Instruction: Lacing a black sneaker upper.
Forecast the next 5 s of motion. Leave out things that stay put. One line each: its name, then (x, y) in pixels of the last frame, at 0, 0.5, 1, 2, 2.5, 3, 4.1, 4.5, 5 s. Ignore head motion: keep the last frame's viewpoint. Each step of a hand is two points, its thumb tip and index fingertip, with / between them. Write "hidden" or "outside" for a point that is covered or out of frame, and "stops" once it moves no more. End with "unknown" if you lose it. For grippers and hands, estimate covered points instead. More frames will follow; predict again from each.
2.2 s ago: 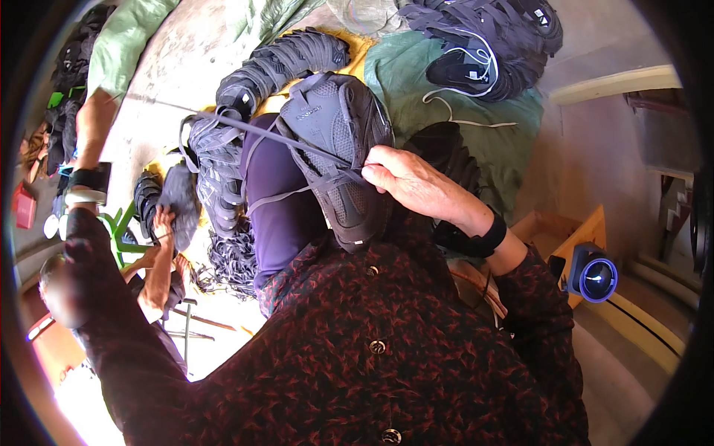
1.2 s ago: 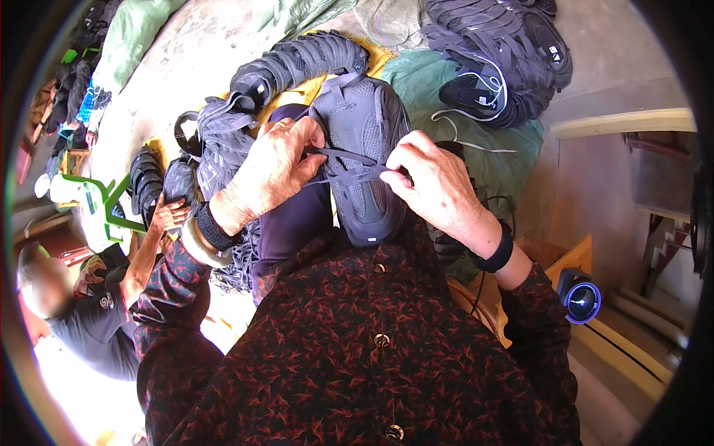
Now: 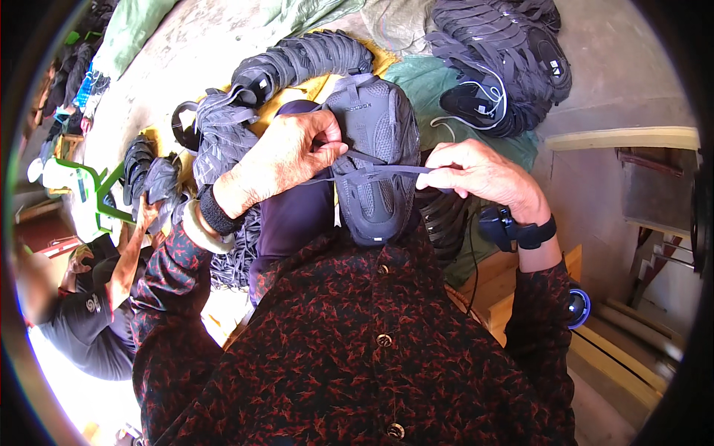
black sneaker upper: (375, 154) (372, 153) (374, 153) (365, 155) (365, 156) (366, 156) (360, 170) (361, 160) (361, 160)
flat black shoelace: (368, 173) (370, 171) (372, 170) (360, 176) (361, 177) (359, 177) (341, 177) (286, 214) (334, 185)
left hand: (343, 150)/(329, 146) (336, 153)/(322, 154) (340, 154)/(325, 158) (138, 109)/(138, 110) (130, 67)/(133, 62) (181, 81)/(179, 90) (250, 211)/(249, 217) (257, 244)/(248, 236) (233, 256)/(233, 249)
right hand: (428, 179)/(425, 185) (454, 174)/(444, 174) (435, 149)/(424, 143) (383, 177)/(389, 162) (387, 179)/(388, 164) (385, 177)/(389, 163) (357, 152)/(350, 141) (270, 201)/(240, 181) (321, 134)/(333, 128)

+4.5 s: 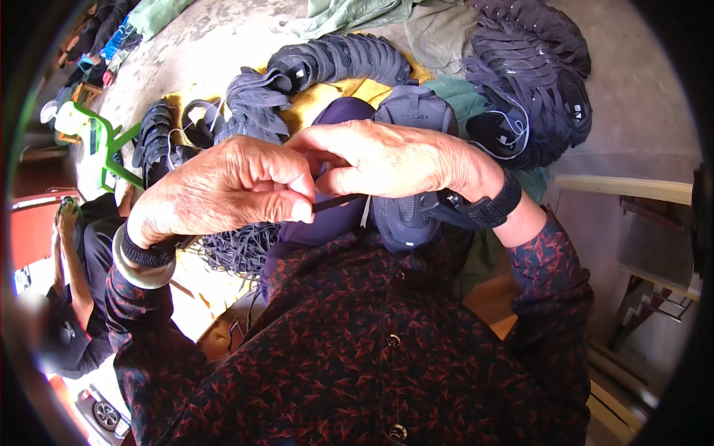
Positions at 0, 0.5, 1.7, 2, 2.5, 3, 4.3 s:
black sneaker upper: (411, 203) (411, 203) (411, 203) (411, 203) (394, 166) (384, 174) (405, 159)
flat black shoelace: (340, 201) (387, 182) (392, 181) (387, 173) (385, 179) (372, 180) (403, 180)
left hand: (309, 224)/(297, 215) (260, 235)/(259, 229) (243, 261)/(241, 256) (344, 194)/(355, 160) (350, 166)/(355, 173) (306, 155)/(301, 151) (371, 178)/(371, 178)
right hand: (325, 184)/(293, 158) (392, 131)/(399, 128) (469, 128)/(468, 129) (423, 154)/(421, 154) (411, 158)/(410, 154) (395, 160)/(396, 157) (526, 104)/(530, 86)

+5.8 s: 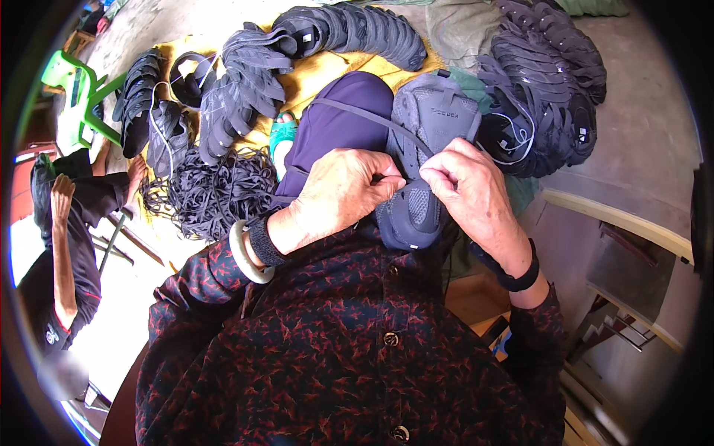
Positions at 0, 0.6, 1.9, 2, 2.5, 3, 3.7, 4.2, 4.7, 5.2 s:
left hand: (396, 186)/(391, 181) (396, 188)/(391, 185) (399, 182)/(400, 156) (396, 179)/(397, 155) (396, 183)/(394, 165) (399, 184)/(396, 164) (387, 171)/(400, 145) (384, 192)/(373, 179) (383, 190)/(377, 193) (374, 192)/(379, 184)
right hand: (430, 174)/(434, 173) (431, 176)/(437, 177) (427, 171)/(434, 170) (426, 170)/(435, 170) (419, 165)/(422, 159) (415, 166)/(422, 159) (590, 120)/(585, 115) (492, 133)/(486, 122) (443, 156)/(451, 153) (580, 107)/(585, 109)

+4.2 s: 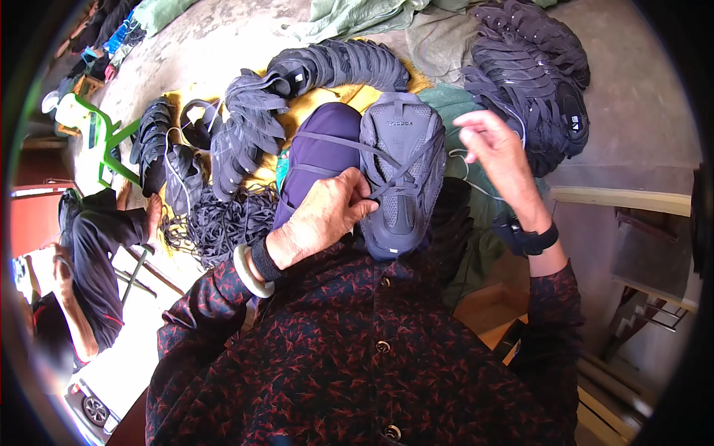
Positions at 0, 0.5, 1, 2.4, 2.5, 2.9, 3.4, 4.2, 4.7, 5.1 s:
flat black shoelace: (393, 187) (394, 187) (398, 187) (391, 182) (392, 182) (384, 183) (386, 183) (419, 176) (409, 180) (411, 182)
left hand: (372, 205)/(361, 196) (368, 203)/(365, 207) (361, 205)/(364, 198) (320, 168)/(317, 160) (307, 178)/(302, 170) (245, 178)/(244, 176) (347, 154)/(355, 145) (396, 168)/(404, 160) stops
right hand: (462, 134)/(456, 126) (416, 164)/(424, 159) (553, 90)/(558, 90) (594, 154)/(589, 157) (596, 156)/(588, 157) (608, 184)/(605, 181) (579, 182)/(581, 180) (494, 152)/(488, 158) (439, 189)/(429, 184) (438, 187)/(433, 181)

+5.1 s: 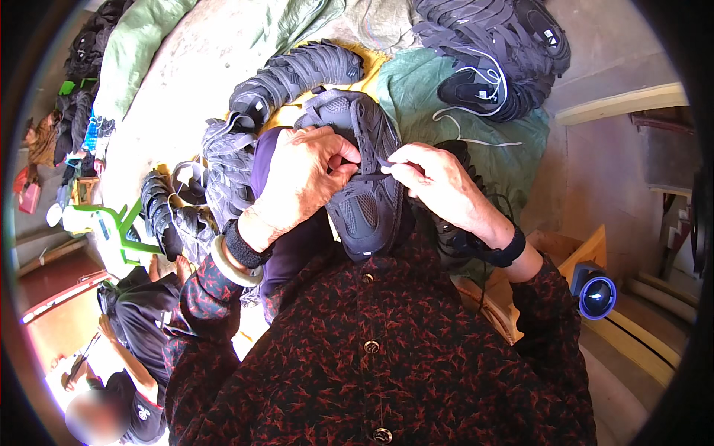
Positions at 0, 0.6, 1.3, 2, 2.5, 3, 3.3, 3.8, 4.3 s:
flat black shoelace: (366, 178) (367, 179) (364, 180) (357, 180) (355, 181) (352, 183) stops
left hand: (349, 169)/(350, 161) (353, 172)/(352, 164) (358, 172)/(357, 166) (131, 174)/(127, 169) (224, 175)/(228, 164) (306, 178)/(303, 170) (301, 175)/(297, 174) (280, 179)/(280, 173) (210, 187)/(210, 178)
right hand: (395, 172)/(391, 168) (384, 173)/(385, 168) (377, 166)/(389, 167) (378, 168)/(388, 172) (404, 168)/(403, 172) (421, 195)/(430, 187) (414, 159)/(416, 149) (401, 153)/(396, 147) (374, 181)/(371, 165)

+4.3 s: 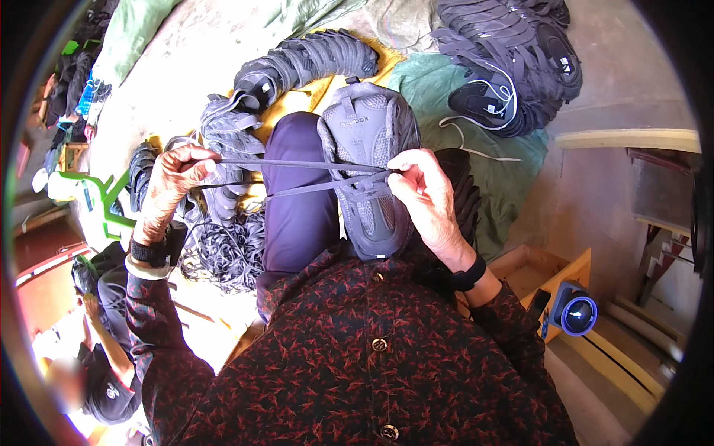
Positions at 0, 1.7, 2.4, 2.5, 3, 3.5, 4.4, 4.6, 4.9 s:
black sneaker upper: (370, 167) (359, 149) (361, 193) (359, 185) (363, 178) (363, 178) (365, 176) (368, 175) (363, 172)
flat black shoelace: (364, 181) (295, 192) (298, 197) (306, 186) (345, 175) (354, 178) (356, 186) (359, 187) (356, 181)
left hand: (213, 168)/(213, 158) (290, 232)/(288, 221) (291, 250)/(287, 240) (286, 249)/(283, 237) (242, 241)/(243, 235) (244, 251)/(243, 248) (355, 196)/(360, 178) (343, 199)/(350, 186) (349, 191)/(346, 180)
right hand: (391, 182)/(391, 166) (311, 196)/(295, 180) (316, 189)/(320, 181) (338, 171)/(343, 164) (397, 143)/(400, 138) (403, 143)/(405, 140) (359, 186)/(369, 178) (365, 182)/(372, 176) (361, 170)/(368, 167)

